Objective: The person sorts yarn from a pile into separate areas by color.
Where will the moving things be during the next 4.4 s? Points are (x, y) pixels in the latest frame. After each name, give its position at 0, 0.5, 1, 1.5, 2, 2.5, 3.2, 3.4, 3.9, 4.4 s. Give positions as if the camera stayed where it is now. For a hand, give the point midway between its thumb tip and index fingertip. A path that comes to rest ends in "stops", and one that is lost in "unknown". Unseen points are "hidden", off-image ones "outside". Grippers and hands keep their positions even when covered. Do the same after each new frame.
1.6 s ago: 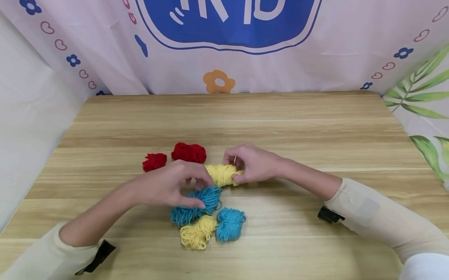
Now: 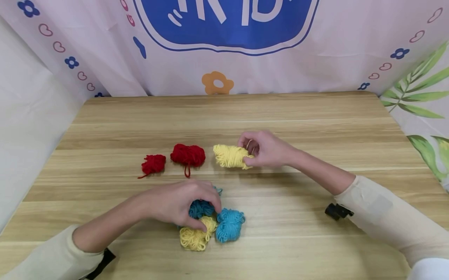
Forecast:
large yellow yarn bundle: (232, 156) (238, 145) (242, 135) (244, 131) (245, 129) (246, 125) stops
left hand: (208, 224) (206, 228) (205, 230) (203, 231) (202, 229) (201, 227) (199, 226) (200, 226) (203, 225) (205, 218)
right hand: (236, 156) (242, 145) (246, 136) (247, 132) (248, 130) (248, 126) stops

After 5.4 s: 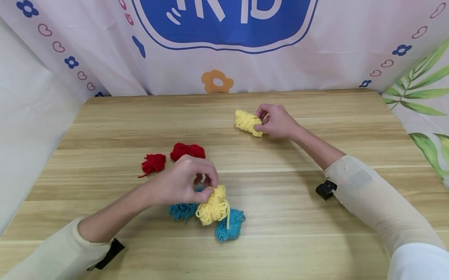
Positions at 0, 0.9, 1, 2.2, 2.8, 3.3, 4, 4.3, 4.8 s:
small yellow yarn bundle: (213, 206) (218, 195) (218, 194) (220, 178) (220, 169) (221, 161) (223, 149) (222, 145) (223, 141)
left hand: (207, 191) (208, 180) (208, 179) (205, 166) (205, 158) (205, 150) (206, 140) (205, 136) (205, 132)

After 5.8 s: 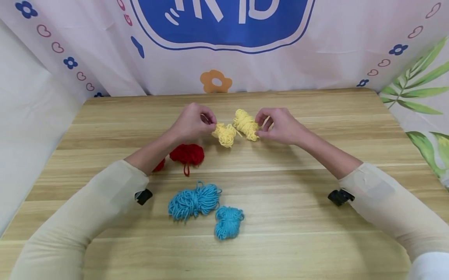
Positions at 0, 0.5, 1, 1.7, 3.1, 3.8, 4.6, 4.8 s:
left hand: (209, 127) (211, 127) (213, 127) (215, 127) (218, 128) (217, 128) stops
right hand: (251, 130) (251, 135) (248, 141) (245, 146) (236, 161) (235, 166) (234, 172) (233, 174)

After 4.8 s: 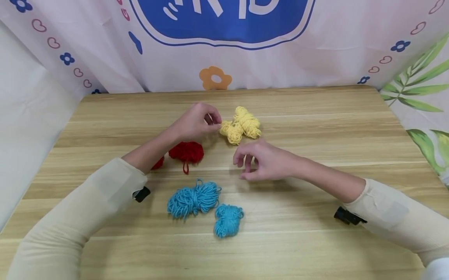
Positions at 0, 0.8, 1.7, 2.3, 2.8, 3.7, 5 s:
left hand: (214, 127) (209, 132) (204, 137) (200, 138) (198, 144) (199, 153) (198, 154)
right hand: (233, 172) (231, 184) (228, 192) (224, 194) (224, 201) (225, 213) (233, 210)

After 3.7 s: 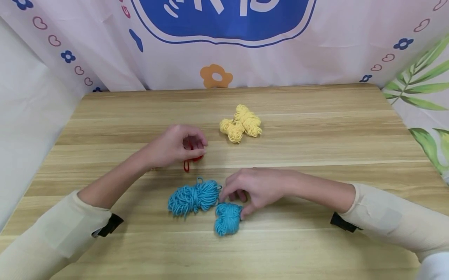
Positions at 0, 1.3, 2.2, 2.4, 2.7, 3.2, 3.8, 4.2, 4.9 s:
small blue yarn bundle: (228, 219) (227, 220) (232, 215) (237, 210) (240, 202) (242, 193) (244, 184) (248, 180) (253, 170)
left hand: (200, 151) (198, 152) (198, 154) (198, 155) (199, 156) (203, 159) (203, 165) (205, 172) (207, 182)
right hand: (225, 211) (233, 208) (239, 201) (241, 197) (243, 190) (246, 182) (249, 175) (252, 171) (257, 161)

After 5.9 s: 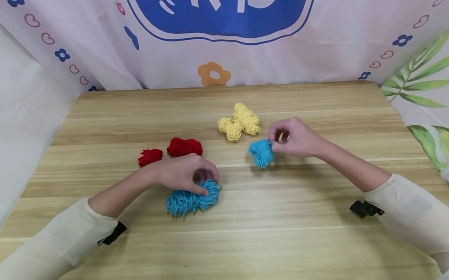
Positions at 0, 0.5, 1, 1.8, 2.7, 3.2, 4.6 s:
small blue yarn bundle: (262, 153) (267, 149) (272, 144) (279, 137) (285, 130) (290, 126) (300, 131)
large blue yarn bundle: (193, 198) (193, 198) (196, 198) (214, 179) (222, 168) (227, 166) (243, 148)
left hand: (207, 190) (207, 188) (207, 184) (212, 162) (215, 151) (219, 150) (232, 132)
right hand: (268, 145) (273, 140) (278, 137) (285, 131) (292, 124) (296, 121) (305, 126)

